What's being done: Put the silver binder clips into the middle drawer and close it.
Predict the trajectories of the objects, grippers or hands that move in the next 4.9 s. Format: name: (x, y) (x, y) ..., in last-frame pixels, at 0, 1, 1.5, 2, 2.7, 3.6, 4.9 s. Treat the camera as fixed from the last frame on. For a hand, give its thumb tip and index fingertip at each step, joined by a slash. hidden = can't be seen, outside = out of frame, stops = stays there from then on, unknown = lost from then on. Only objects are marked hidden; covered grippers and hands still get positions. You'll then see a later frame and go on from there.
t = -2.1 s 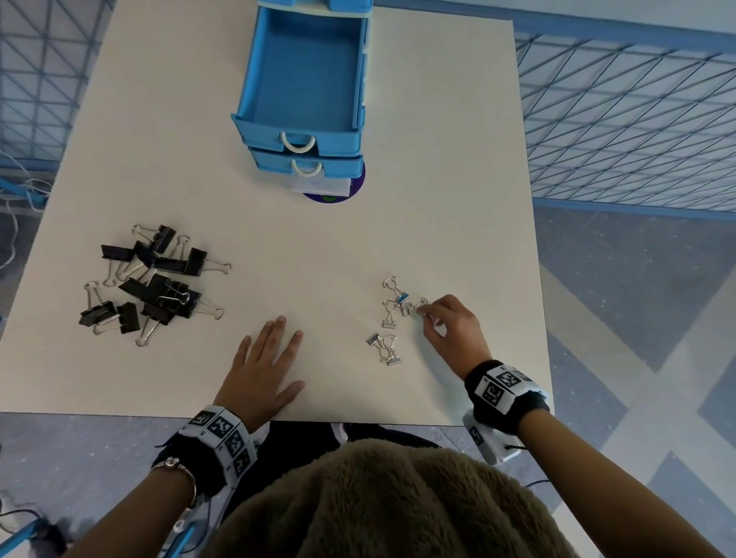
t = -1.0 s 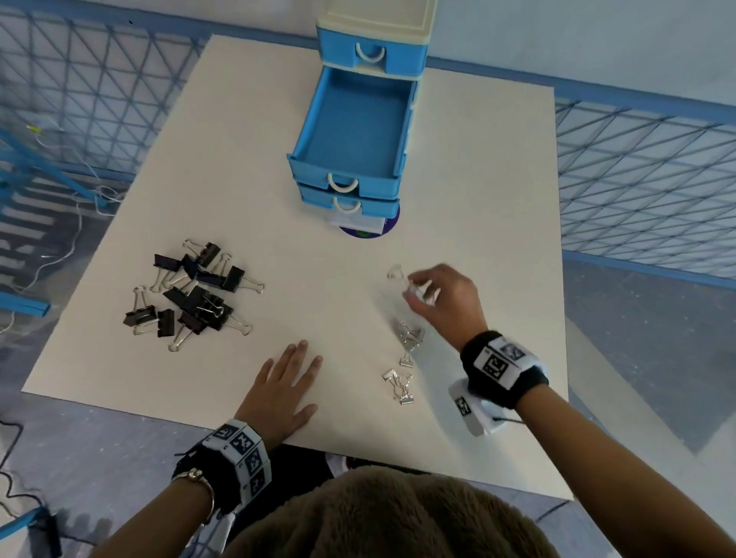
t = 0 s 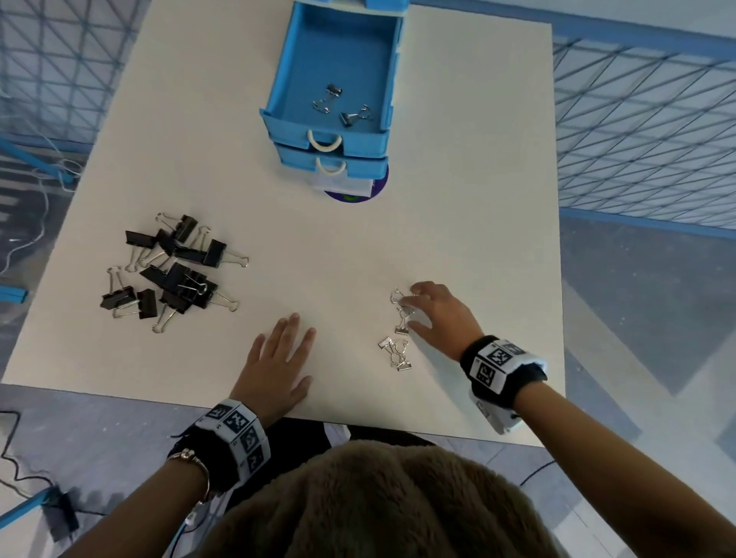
pair of silver binder clips: (401, 313) (397, 311) (401, 298) (339, 91) stops
pair of silver binder clips: (396, 353) (396, 353) (396, 353) (396, 353) (396, 353) (397, 329) (358, 232)
right hand: (410, 323)/(402, 303) (405, 321)/(396, 318) (412, 310)/(396, 306) (331, 97)/(328, 77) (403, 391)/(396, 365) (402, 336)/(405, 323) (369, 238)/(356, 226)

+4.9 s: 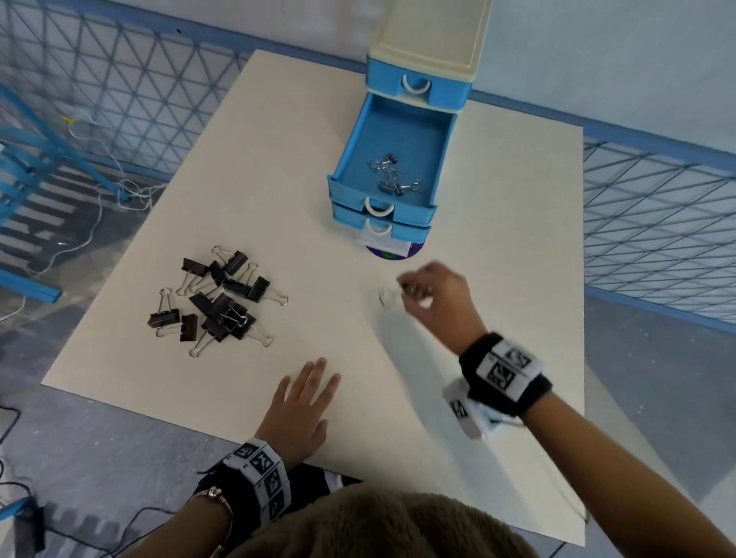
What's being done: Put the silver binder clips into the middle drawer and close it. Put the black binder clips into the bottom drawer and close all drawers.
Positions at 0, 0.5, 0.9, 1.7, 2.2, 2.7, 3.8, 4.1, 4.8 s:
blue plastic drawer: (392, 158) (392, 158) (392, 158) (400, 140) (406, 128) (413, 116) stops
pair of silver binder clips: (401, 293) (398, 149) (398, 149) (398, 149) (398, 149) hidden hidden hidden hidden
pair of black binder clips: (230, 314) (230, 314) (230, 314) (230, 314) (230, 314) (230, 314) (230, 314) (230, 314) (243, 306)
left hand: (323, 424)/(332, 381) (318, 424)/(330, 381) (314, 443)/(331, 380) (316, 438)/(326, 378) (319, 437)/(330, 380) (318, 442)/(329, 385) (220, 380)/(225, 381) (186, 352)/(188, 329) (188, 359)/(196, 325)
right hand: (408, 298)/(397, 286) (402, 201)/(402, 182) (405, 213)/(433, 181) (417, 173)/(461, 135) (424, 148)/(483, 108) (438, 116)/(470, 119) (248, 323)/(251, 299) (213, 325)/(221, 300) (237, 327)/(240, 303)

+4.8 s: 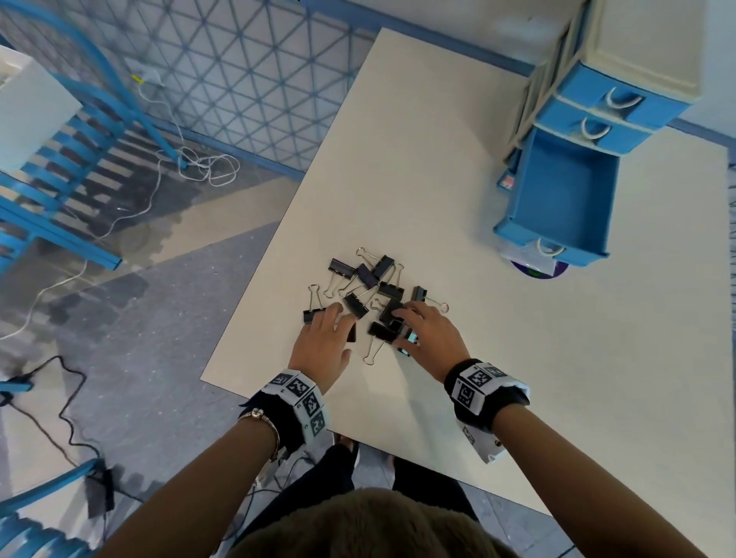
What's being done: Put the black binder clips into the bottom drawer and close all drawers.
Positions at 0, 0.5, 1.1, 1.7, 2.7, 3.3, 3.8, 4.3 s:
pair of black binder clips: (393, 315) (417, 323) (410, 315) (539, 207) (568, 197) stops
pair of black binder clips: (367, 333) (384, 339) (390, 336) (397, 333) (411, 337) (400, 342) (503, 260) (574, 196)
pair of black binder clips: (414, 320) (414, 320) (414, 320) (414, 320) (445, 345) (436, 297) (471, 319) (619, 237)
left hand: (342, 366)/(349, 331) (370, 348)/(372, 324) (372, 345)/(380, 325) (381, 343)/(386, 320) (408, 373)/(411, 341) (391, 375)/(408, 338) (498, 275)/(506, 247) (527, 216)/(560, 199)
right hand: (397, 339)/(394, 312) (413, 340)/(422, 323) (416, 326)/(412, 308) (542, 224)/(550, 209) (442, 358)/(440, 334) (436, 311)/(422, 288) (463, 329)/(455, 310) (597, 245)/(602, 219)

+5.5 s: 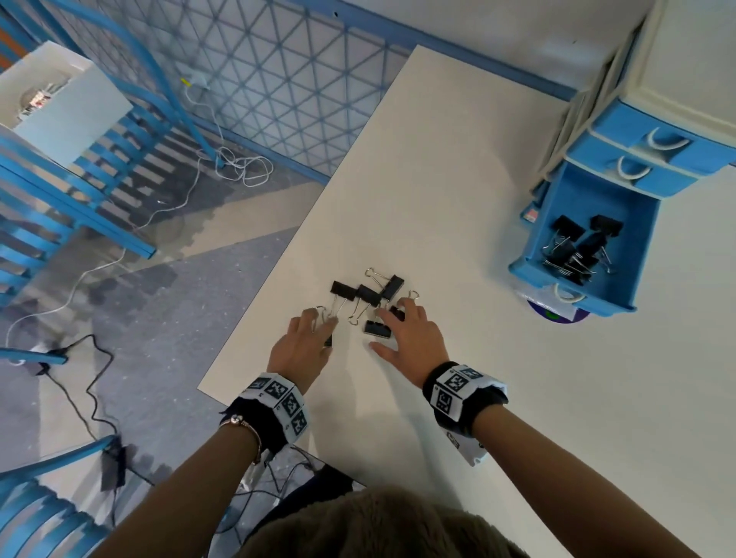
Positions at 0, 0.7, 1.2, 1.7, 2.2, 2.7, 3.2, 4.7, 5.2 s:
pair of black binder clips: (329, 322) (338, 298) (343, 322) (364, 333) (569, 275) (605, 205) hidden hidden hidden
pair of black binder clips: (386, 322) (421, 334) (462, 326) (475, 336) (509, 380) (613, 331) (604, 234) hidden hidden
black binder clip: (368, 296) (368, 296) (368, 296) (368, 296) (368, 296) (368, 296) (368, 296) (404, 327) (584, 216)
black binder clip: (391, 288) (391, 288) (391, 288) (391, 288) (391, 288) (391, 288) (391, 288) (481, 307) (626, 231)
left hand: (327, 346)/(332, 317) (334, 309)/(342, 292) (337, 351)/(344, 334) (363, 351)/(374, 333) (564, 287)/(570, 272) (545, 242)/(563, 223) (357, 341)/(371, 331) (402, 327)/(405, 323) (579, 216)/(580, 203)
right hand: (372, 341)/(378, 311) (406, 360)/(412, 346) (442, 342)/(454, 314) (454, 351)/(464, 332) (488, 392)/(494, 374) (569, 345)/(586, 325) (576, 243)/(596, 222) (482, 326)/(481, 311) (628, 245)/(644, 220)

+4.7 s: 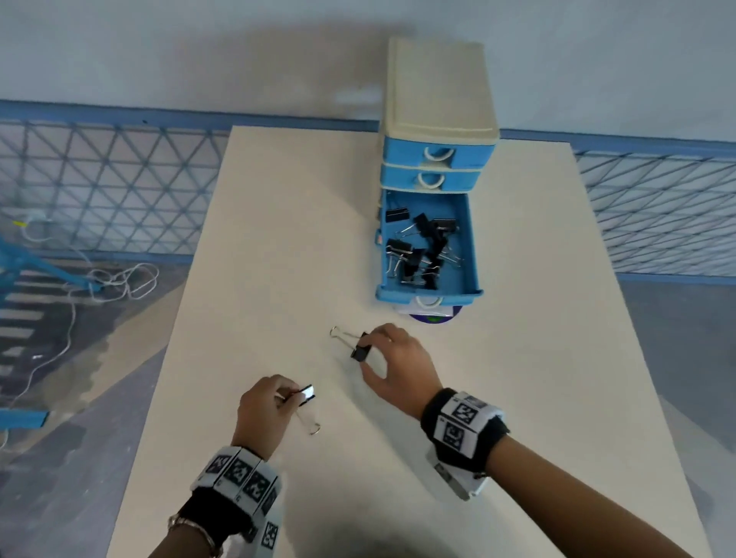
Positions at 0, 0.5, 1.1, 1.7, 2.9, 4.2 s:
blue plastic drawer: (428, 247) (428, 247) (428, 247) (428, 247) (428, 247) (422, 231)
black binder clip: (305, 396) (407, 234) hidden hidden hidden hidden
black binder clip: (361, 347) (449, 231) hidden hidden hidden hidden
left hand: (303, 396)/(300, 393) (403, 237)/(400, 225) (424, 294)/(428, 275) (471, 299)/(459, 265) (433, 255)/(426, 230) (399, 262)/(377, 245)
right hand: (365, 367)/(360, 352) (451, 243)/(455, 218) (521, 389)/(515, 366) (499, 428)/(510, 385) stops

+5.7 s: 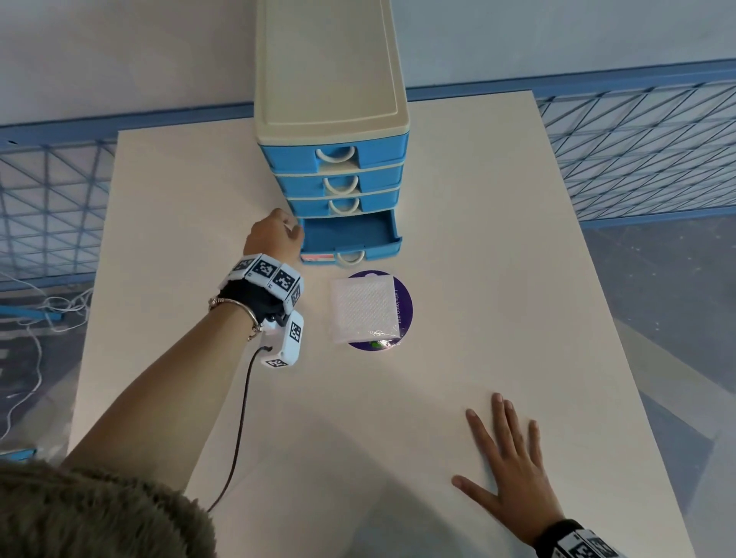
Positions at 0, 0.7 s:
left hand: (295, 226)/(290, 221) (318, 253)/(294, 220)

